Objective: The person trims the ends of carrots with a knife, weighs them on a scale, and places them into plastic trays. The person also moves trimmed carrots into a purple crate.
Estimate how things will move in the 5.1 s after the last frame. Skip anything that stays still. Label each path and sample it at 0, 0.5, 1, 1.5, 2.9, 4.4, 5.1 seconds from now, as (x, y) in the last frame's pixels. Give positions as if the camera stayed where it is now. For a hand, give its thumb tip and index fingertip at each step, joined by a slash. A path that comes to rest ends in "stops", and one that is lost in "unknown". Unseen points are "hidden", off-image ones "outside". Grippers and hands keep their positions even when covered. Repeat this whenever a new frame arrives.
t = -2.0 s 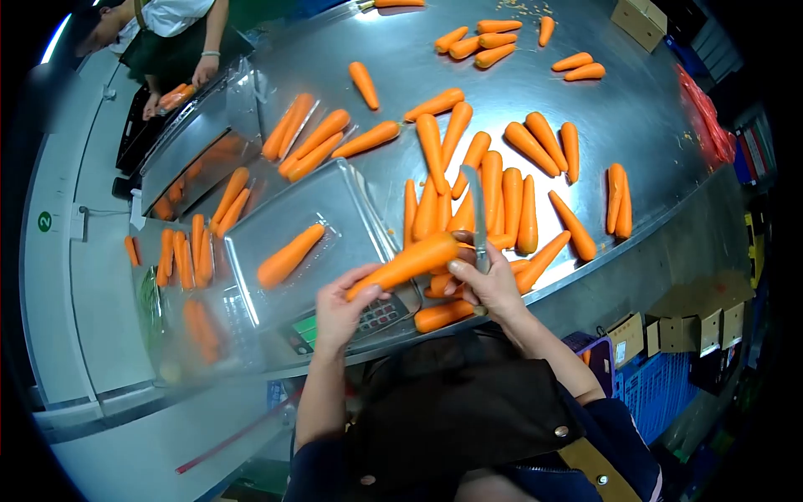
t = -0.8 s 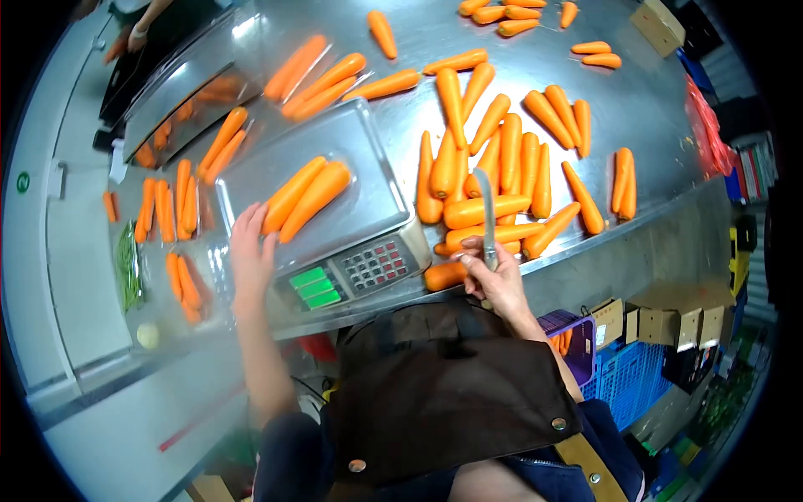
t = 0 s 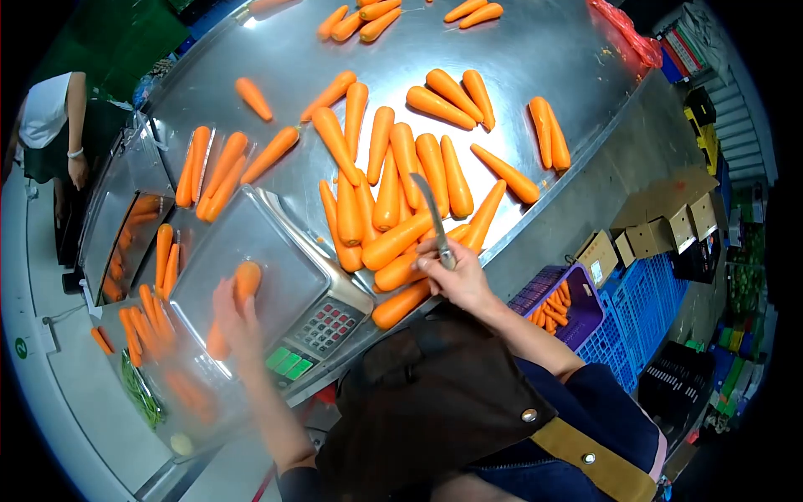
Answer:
curved knife: (435, 226) (441, 187) (500, 139) (504, 161) (544, 285) (405, 287) (365, 286)
thick carrot: (238, 299) (409, 222) (465, 154) stops
tapered carrot: (217, 336) (217, 336) (217, 336) (217, 336) (217, 336) (217, 336) (202, 317)
large blunt carrot: (398, 240) (398, 240) (398, 240) (398, 240) (468, 301) (236, 312) (221, 305)
clear plastic tray: (226, 334) (226, 334) (226, 334) (226, 334) (226, 334) (226, 334) (207, 319)
medium carrot: hidden hidden hidden (343, 198) (395, 227) stops
left hand: (246, 299)/(232, 280) (396, 238)/(387, 213) (362, 195)/(346, 187) (353, 200)/(340, 184) (478, 307)/(481, 276) (207, 342)/(179, 332) (241, 323)/(209, 285)
right hand: (422, 261)/(418, 252) (417, 227)/(413, 203) (492, 160)/(504, 142) (497, 181)/(494, 169) (525, 306)/(517, 302) (393, 324)/(391, 312) (359, 321)/(358, 314)

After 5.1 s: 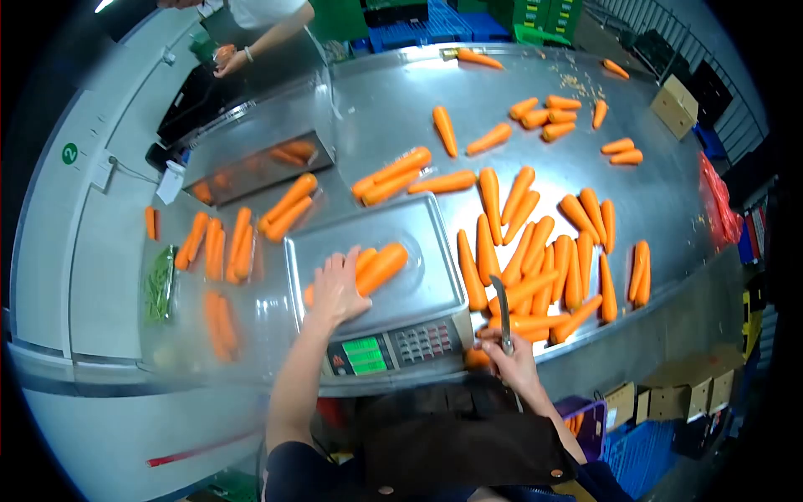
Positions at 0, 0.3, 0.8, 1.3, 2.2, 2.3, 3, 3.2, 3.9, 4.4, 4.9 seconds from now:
curved knife: (504, 319) (483, 296) (476, 293) (459, 332) (508, 338) (523, 329) (626, 266) (624, 253) (608, 255) (594, 264) (608, 278)
tapered carrot: (353, 269) (284, 162) (265, 103) (287, 103) (287, 103) (287, 103) hidden hidden hidden hidden hidden
large blunt carrot: (378, 270) (302, 163) (282, 100) (302, 106) (302, 106) (302, 106) hidden hidden hidden hidden hidden
clear plastic tray: (363, 272) (292, 164) (278, 101) (303, 104) (303, 104) (303, 104) hidden hidden hidden hidden hidden
clear plastic tray: hidden hidden hidden hidden (363, 293) (372, 283) hidden hidden (374, 269) stops
left hand: (360, 297)/(355, 248) (303, 199)/(286, 156) (268, 150)/(255, 129) (293, 352)/(284, 356) (352, 312)/(342, 308) (368, 317)/(355, 307) (535, 244)/(536, 226) (543, 248)/(544, 234) (519, 180)/(514, 166) (530, 207)/(509, 175) (528, 216)/(523, 168)
right hand: (485, 344)/(482, 339) (465, 321)/(466, 315) (460, 311)/(463, 305) (445, 336)/(446, 323) (500, 345)/(498, 333) (517, 334)/(516, 321) (618, 276)/(616, 275) (618, 265)/(615, 263) (603, 267)/(600, 267) (592, 277)/(589, 275) (603, 291)/(601, 289)

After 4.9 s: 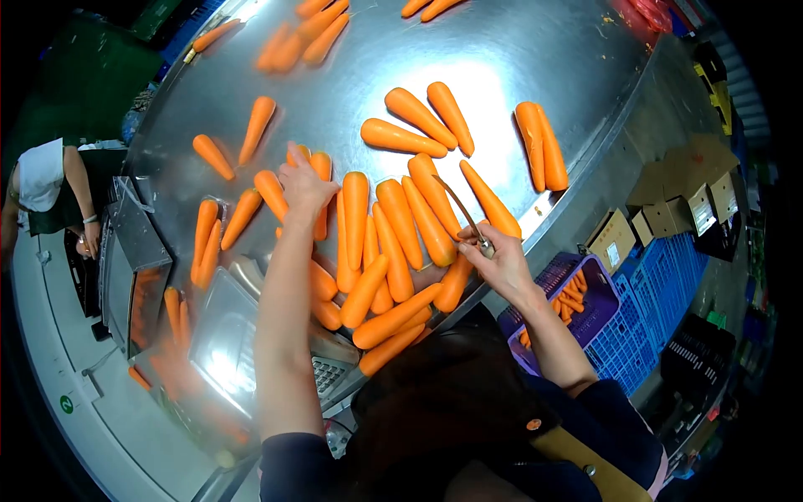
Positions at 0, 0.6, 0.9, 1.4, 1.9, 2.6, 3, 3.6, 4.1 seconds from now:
curved knife: (467, 218) (447, 264) (444, 277) (498, 300) (435, 300) (342, 348) (337, 362) (353, 360) (349, 362)
pair of carrots: (311, 182) (234, 350) (244, 349) (240, 352) (240, 352) (240, 352) (243, 351) stops
medium carrot: (364, 291) (364, 291) (364, 291) (365, 288) (258, 363) (229, 397) (229, 397) (232, 386) (235, 377)
left hand: (333, 186)/(288, 142) (253, 370)/(211, 325) (250, 368)/(216, 345) (363, 316)/(342, 297) (267, 386)/(241, 375) (212, 392)/(197, 381) (236, 345)/(223, 320) (239, 358)/(217, 331) (261, 384)/(216, 350)
right hand: (463, 247)/(464, 237) (447, 295)/(448, 279) (441, 307)/(442, 292) (479, 325)/(480, 317) (425, 329)/(425, 320) (350, 375)/(350, 361) (344, 384)/(342, 373) (356, 381)/(355, 367) (354, 384)/(355, 370)

